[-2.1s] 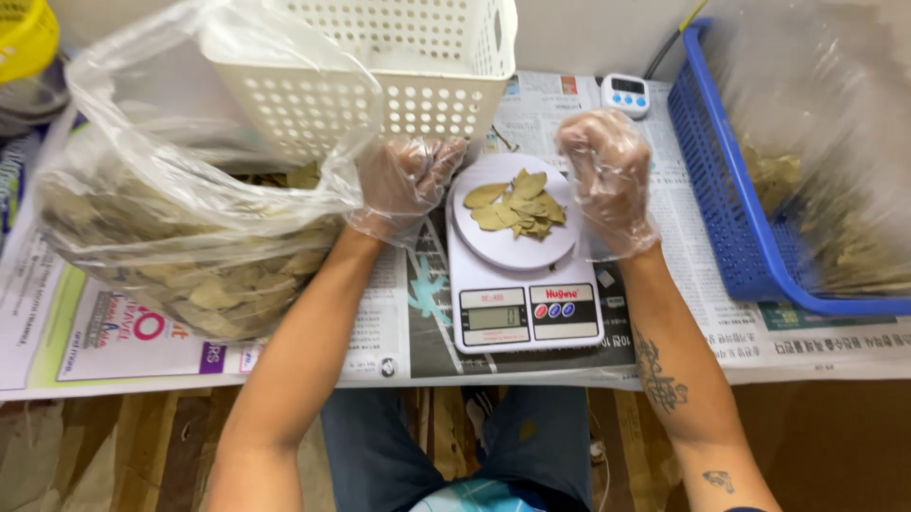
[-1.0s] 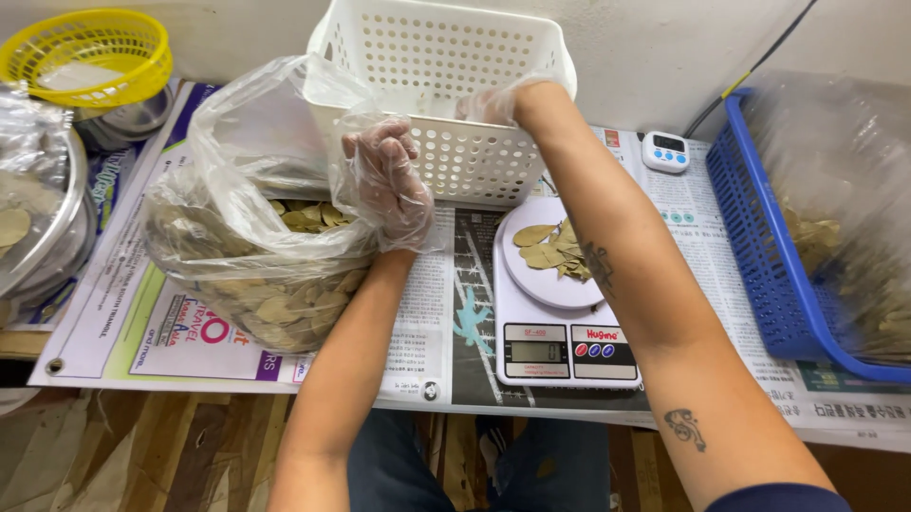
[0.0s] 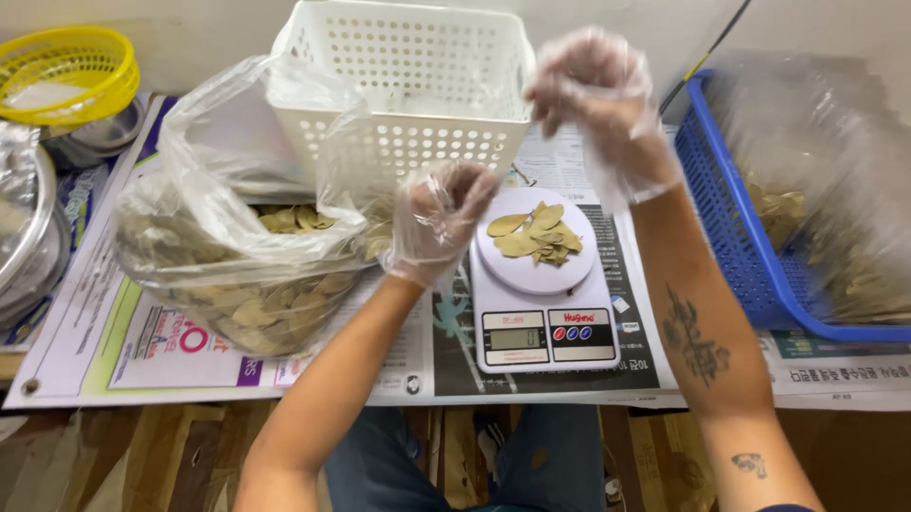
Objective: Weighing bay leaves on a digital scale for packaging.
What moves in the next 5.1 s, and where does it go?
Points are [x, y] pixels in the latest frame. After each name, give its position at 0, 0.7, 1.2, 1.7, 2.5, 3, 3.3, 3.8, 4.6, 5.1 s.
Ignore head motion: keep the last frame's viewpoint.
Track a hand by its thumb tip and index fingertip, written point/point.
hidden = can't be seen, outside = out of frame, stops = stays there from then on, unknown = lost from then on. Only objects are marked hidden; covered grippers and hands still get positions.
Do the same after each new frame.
small clear plastic bag: [510, 128] [512, 147] [525, 199] [517, 187] [511, 195] [502, 186] [492, 187] [494, 175] [496, 196] [469, 172]
left hand: [489, 175]/[488, 185] [496, 158]/[483, 148] [555, 266]/[530, 144] [511, 213]/[480, 135] [501, 178]/[515, 128] [496, 162]/[528, 143] [531, 185]/[558, 146] [561, 220]/[580, 183] [543, 220]/[571, 196] [486, 189]/[460, 122]
right hand: [538, 84]/[542, 75] [556, 164]/[553, 181] [538, 182]/[562, 222] [568, 181]/[561, 178] [531, 187]/[541, 191] [535, 197]/[525, 191] [594, 181]/[496, 176] [649, 171]/[514, 165] [658, 182]/[504, 187] [621, 156]/[580, 175]

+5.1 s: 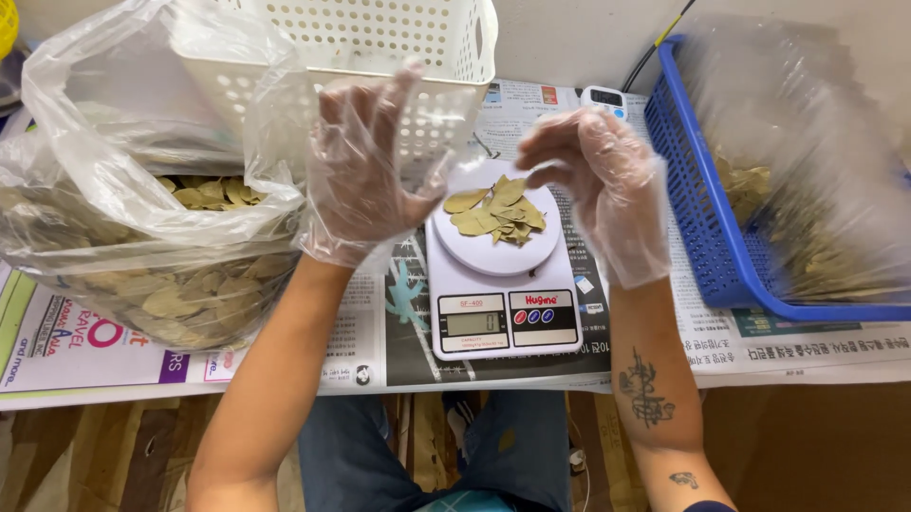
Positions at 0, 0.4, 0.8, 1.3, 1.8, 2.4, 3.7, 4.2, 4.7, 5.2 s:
small clear plastic bag: [420, 139] [401, 126] [430, 129] [434, 143] [434, 136] [436, 142] [448, 151] [458, 149] [451, 148] [459, 152]
bunch of dried bay leaves: [494, 210] [474, 209] [498, 213] [504, 208] [487, 210] [506, 243] [566, 125] [506, 129] [518, 123] [512, 138]
left hand: [441, 159]/[406, 79] [444, 146]/[364, 54] [449, 179]/[386, 105] [450, 181]/[431, 138] [455, 180]/[432, 129] [457, 185]/[442, 133] [462, 197]/[436, 111] [482, 195]/[458, 102] [482, 187]/[451, 107] [485, 202]/[462, 112]
right hand: [583, 120]/[538, 142] [449, 227]/[444, 185] [504, 197]/[486, 172] [525, 192]/[507, 169] [468, 254]/[448, 214] [512, 252]/[492, 241] [564, 134]/[556, 100] [495, 129]/[513, 108] [500, 134]/[507, 106] [484, 158]/[492, 128]

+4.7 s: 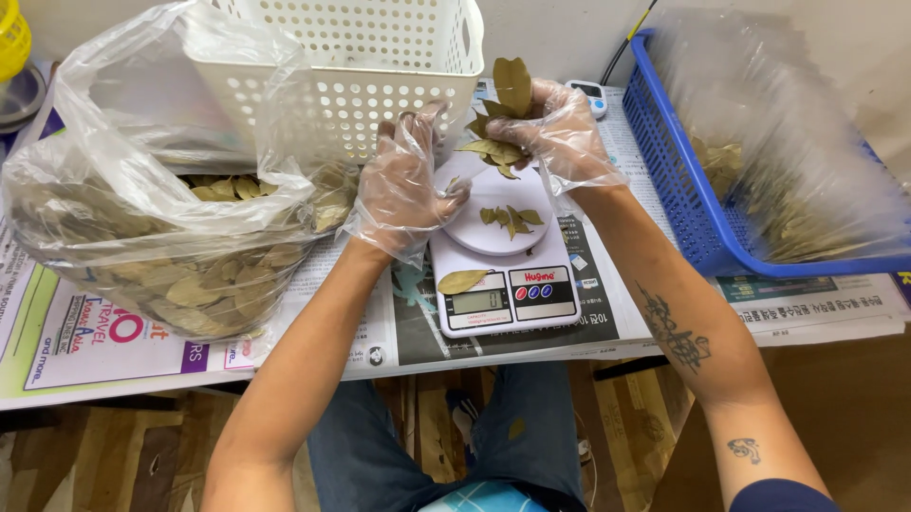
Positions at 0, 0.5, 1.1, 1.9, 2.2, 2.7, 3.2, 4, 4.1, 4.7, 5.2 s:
small clear plastic bag: [441, 145] [449, 149] [453, 146] [452, 147] [457, 153] [451, 147] [446, 146] [442, 141] [441, 141] [449, 145] [459, 154]
bunch of dried bay leaves: [503, 117] [498, 131] [494, 135] [474, 154] [472, 169] [455, 176] [449, 177] [444, 170] [444, 170] [450, 175] [456, 178]
single oval bay leaf: [463, 280] [463, 280] [463, 280] [463, 280] [463, 280] [463, 280] [463, 280] [462, 270] [459, 271] [487, 229] [506, 199]
left hand: [472, 180]/[439, 106] [476, 196]/[449, 111] [481, 194]/[451, 111] [481, 189]/[449, 107] [486, 189]/[461, 119] [471, 186]/[452, 107] [470, 184]/[448, 106] [469, 174]/[435, 103] [468, 175]/[427, 105] [475, 175]/[448, 126] [490, 182]/[442, 105]
right hand: [487, 128]/[491, 102] [473, 151]/[479, 124] [496, 149]/[490, 127] [494, 128]/[494, 135] [496, 144]/[506, 130] [567, 224]/[560, 214] [578, 221]/[574, 227] [462, 267]/[455, 256] [464, 274]/[451, 260] [475, 251]/[459, 244] [483, 172]/[486, 151]

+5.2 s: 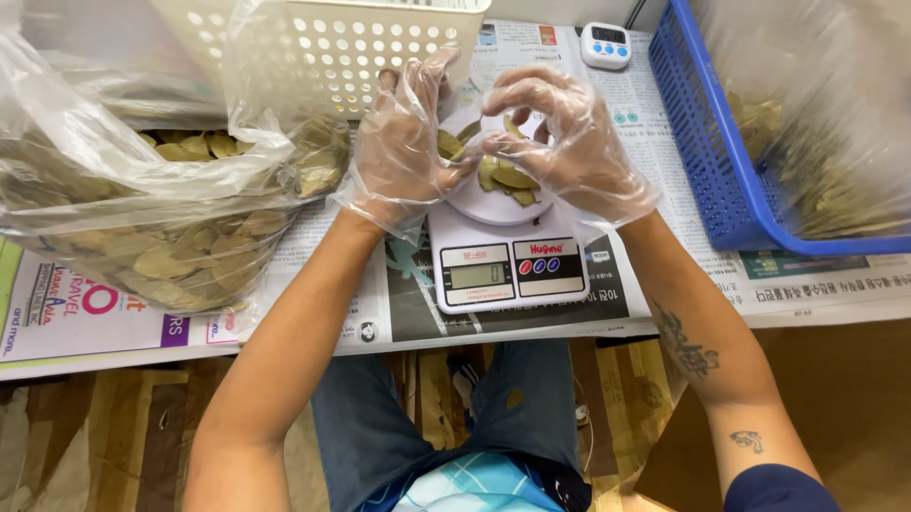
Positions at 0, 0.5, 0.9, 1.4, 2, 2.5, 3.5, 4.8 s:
small clear plastic bag: [458, 114] [440, 100] [449, 101] [463, 107] [470, 112] [475, 92] [486, 98] [479, 112]
bunch of dried bay leaves: [454, 142] [435, 134] [443, 135] [453, 133] [468, 135] [470, 117] stops
left hand: [493, 148]/[439, 54] [473, 127]/[387, 48] [480, 115]/[413, 41] [485, 117]/[443, 39] [492, 119]/[445, 36] [464, 107]/[439, 57] [445, 88]/[422, 77] [473, 123]/[457, 88]
right hand: [485, 136]/[488, 111] [457, 102]/[462, 87] [481, 93]/[486, 98] [484, 106]/[481, 94] [506, 77]/[516, 76] [523, 65]/[528, 37] [524, 112]/[514, 98] [523, 104]/[506, 83]

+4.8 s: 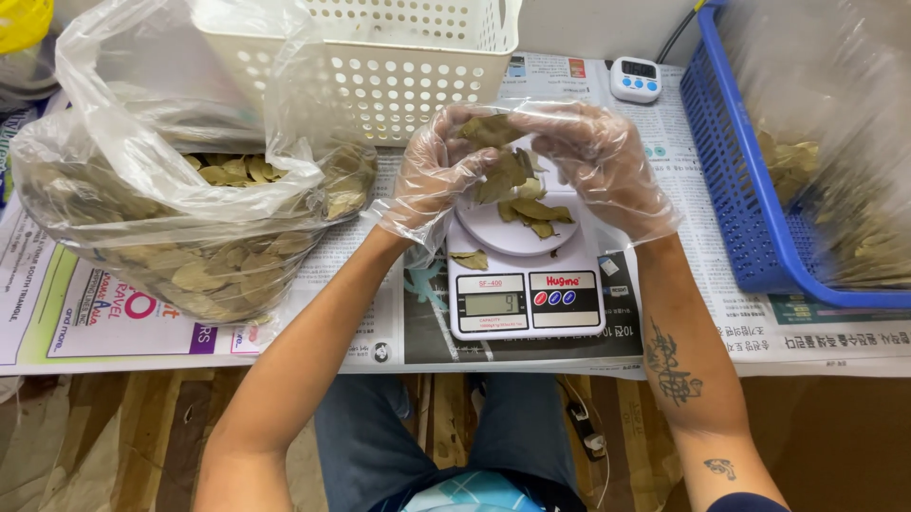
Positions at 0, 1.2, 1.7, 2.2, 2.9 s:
small clear plastic bag: [505, 146] [468, 100] [465, 103] [461, 109] [464, 114]
bunch of dried bay leaves: [497, 155] [454, 104] [451, 103] [455, 119] [454, 118]
small bay leaf pieces: [532, 212] [532, 212] [532, 212] [510, 207] [538, 235]
broken bay leaf fragment: [470, 260] hidden [508, 197] hidden hidden
left hand: [499, 156]/[485, 121] [445, 101]/[427, 76] [441, 101]/[424, 78] [452, 117]/[440, 98] [453, 114]/[439, 94]
right hand: [549, 140]/[532, 120] [470, 271]/[445, 243] [502, 194]/[510, 190] [535, 251]/[490, 197] [549, 242]/[518, 237]

